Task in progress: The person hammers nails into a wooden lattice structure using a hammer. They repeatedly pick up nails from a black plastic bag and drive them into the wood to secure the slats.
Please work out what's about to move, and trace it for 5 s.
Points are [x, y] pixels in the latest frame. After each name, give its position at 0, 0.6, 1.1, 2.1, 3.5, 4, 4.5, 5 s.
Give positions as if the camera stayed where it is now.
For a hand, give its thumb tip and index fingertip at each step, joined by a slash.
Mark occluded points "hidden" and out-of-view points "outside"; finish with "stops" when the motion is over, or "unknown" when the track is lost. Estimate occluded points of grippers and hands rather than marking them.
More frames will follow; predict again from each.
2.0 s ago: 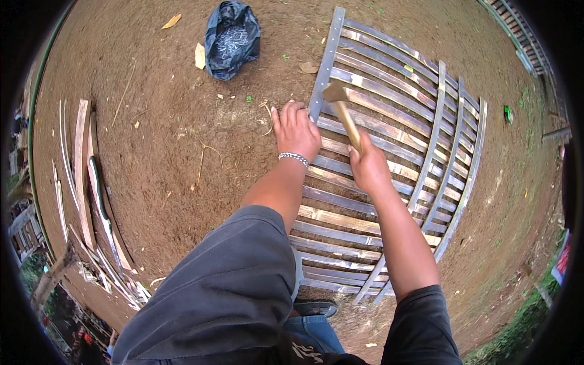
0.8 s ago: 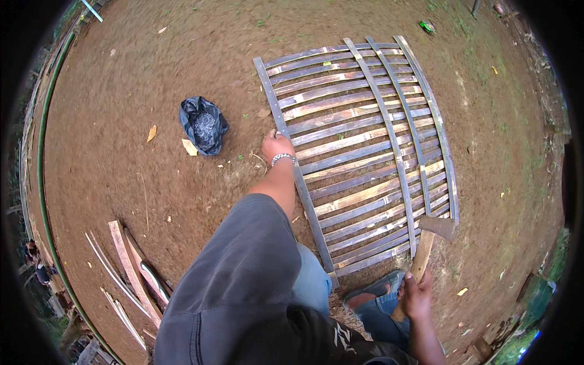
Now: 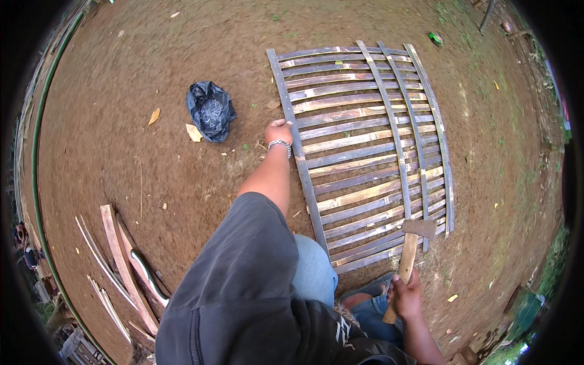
hatchet-style hammer with wooden handle: [409, 252] [407, 253] [394, 261] [377, 253] [369, 174] [383, 116] stops
left hand: [291, 122]/[286, 122] [205, 97]/[201, 96] [214, 118]/[213, 116] [224, 111]/[220, 110] [319, 157]/[323, 150] [318, 157]/[322, 151] [321, 160]/[326, 151] [321, 162]/[325, 154]
right hand: [395, 277]/[399, 274] [392, 276]/[397, 270] [379, 282]/[385, 280] [364, 272]/[368, 268] [362, 197]/[367, 191] [374, 129]/[377, 129] stops

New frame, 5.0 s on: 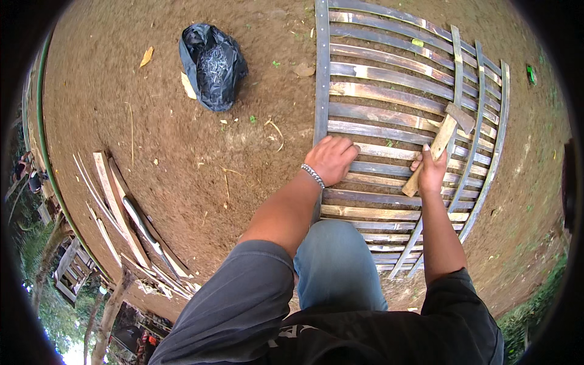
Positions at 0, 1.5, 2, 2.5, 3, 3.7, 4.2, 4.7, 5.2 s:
hatchet-style hammer with wooden handle: [443, 137] [442, 128] [443, 136] [394, 113] [374, 102] [375, 102] [375, 102] [376, 104] [359, 139]
left hand: [346, 160]/[354, 153] [321, 136]/[320, 125] [323, 136]/[321, 130] [320, 130]/[316, 129] [322, 131]/[320, 128] [321, 127]/[318, 125] stops
right hand: [425, 146]/[430, 147] [423, 137]/[429, 137] [423, 143]/[429, 144] [387, 143]/[399, 127] [373, 131]/[378, 115] [371, 132]/[376, 116] [372, 131]/[375, 117] [372, 132]/[375, 116] [365, 170]/[369, 148]

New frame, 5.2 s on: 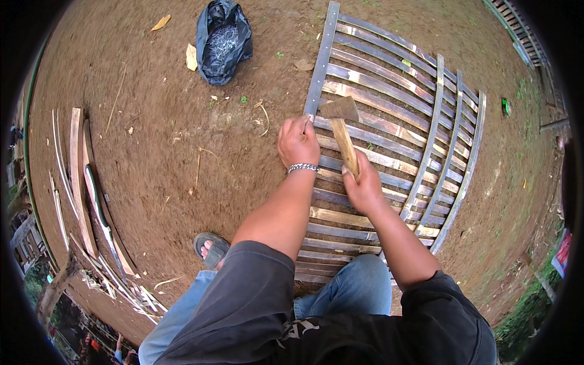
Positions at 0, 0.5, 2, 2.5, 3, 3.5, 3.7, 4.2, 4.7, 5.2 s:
hatchet-style hammer with wooden handle: [342, 139] [331, 133] [342, 129] [343, 133] [343, 130] [337, 130] [334, 130] [354, 161] [351, 137] [368, 137]
left hand: [309, 120]/[308, 119] [308, 122]/[308, 121] [310, 123]/[307, 121] [311, 122]/[309, 120] [311, 122]/[309, 121] [310, 123]/[308, 123] [310, 123]/[309, 124] [305, 130]/[305, 121] [306, 135]/[304, 128] [305, 135]/[303, 127]
right hand: [344, 169]/[350, 149] [349, 165]/[349, 141] [354, 161]/[354, 138] [350, 163]/[350, 140] [354, 161]/[355, 138] [354, 165]/[351, 142] [352, 164]/[351, 140] [358, 193]/[362, 172] [357, 175]/[362, 151] [361, 168]/[364, 145]

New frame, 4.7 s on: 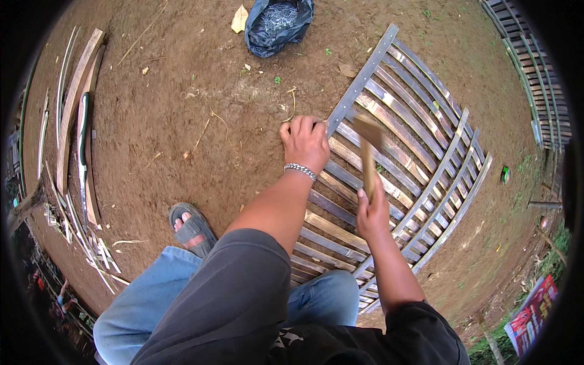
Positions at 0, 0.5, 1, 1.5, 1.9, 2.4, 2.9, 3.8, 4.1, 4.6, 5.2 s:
hatchet-style hammer with wooden handle: [367, 153] [384, 158] [353, 143] [379, 164] [355, 138] [372, 61] [370, 63] [371, 66] [358, 56] [364, 60] [364, 61]
small metal nail: hidden hidden hidden hidden hidden hidden hidden hidden [227, 9] [310, 138] [316, 135]
left hand: [322, 136]/[323, 129] [322, 136]/[323, 128] [322, 135]/[323, 128] [322, 135]/[323, 128] [322, 135]/[321, 128] [322, 133]/[322, 125] [279, 23]/[277, 19] [262, 28]/[267, 20] [230, 17]/[232, 13] [309, 140]/[307, 137] [315, 138]/[312, 133]
right hand: [361, 191]/[372, 170] [367, 186]/[378, 164] [363, 186]/[368, 162] [366, 185]/[375, 164] [359, 175]/[367, 155] [343, 101]/[380, 81] [341, 102]/[378, 80] [342, 104]/[377, 83] [333, 97]/[366, 75] [336, 97]/[371, 76] [337, 100]/[370, 78]

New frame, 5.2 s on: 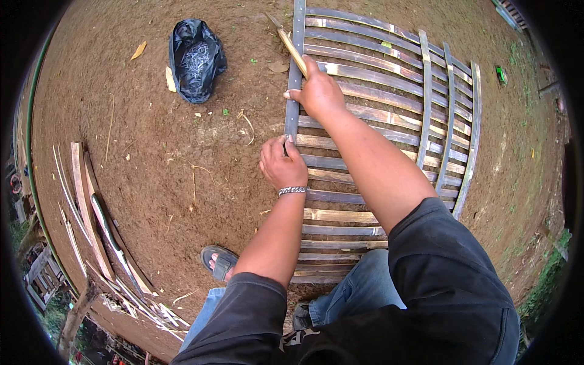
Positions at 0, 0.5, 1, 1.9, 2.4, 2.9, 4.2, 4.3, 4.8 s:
hatchet-style hammer with wooden handle: [291, 47] [382, 104] [355, 131] [339, 148] [321, 146] [319, 145] [326, 141] [332, 139] [297, 70]
right hand: [289, 96]/[308, 59] [362, 147]/[376, 131] [354, 170]/[361, 154] [350, 186]/[352, 164] [341, 182]/[339, 157] [348, 181]/[341, 155] [351, 178]/[345, 152] [349, 174]/[346, 148] [298, 119]/[319, 79]

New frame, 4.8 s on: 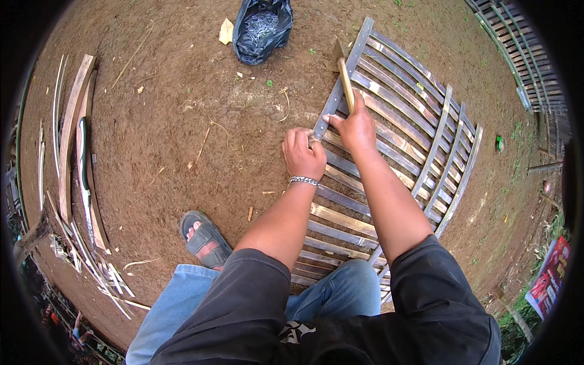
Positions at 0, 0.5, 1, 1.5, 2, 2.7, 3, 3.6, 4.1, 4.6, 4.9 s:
hatchet-style hammer with wooden handle: [345, 77] [344, 77] [341, 145] [378, 145] [357, 148] [342, 150] [369, 108] [345, 53] stops
left hand: [312, 142]/[310, 131] [314, 159]/[317, 140] [313, 157]/[317, 142] [313, 155]/[317, 142] [314, 154]/[318, 140] [315, 154]/[319, 142] [312, 154]/[316, 143] [276, 113]/[274, 102] [264, 35]/[258, 33] [258, 18]/[251, 18] [266, 73]/[261, 76]
right hand: [329, 118]/[359, 91] [327, 119]/[355, 92] [357, 177]/[359, 156] [369, 179]/[374, 157] [365, 180]/[367, 159] [359, 180]/[362, 160] [357, 146]/[369, 125] [330, 94]/[359, 66] stops

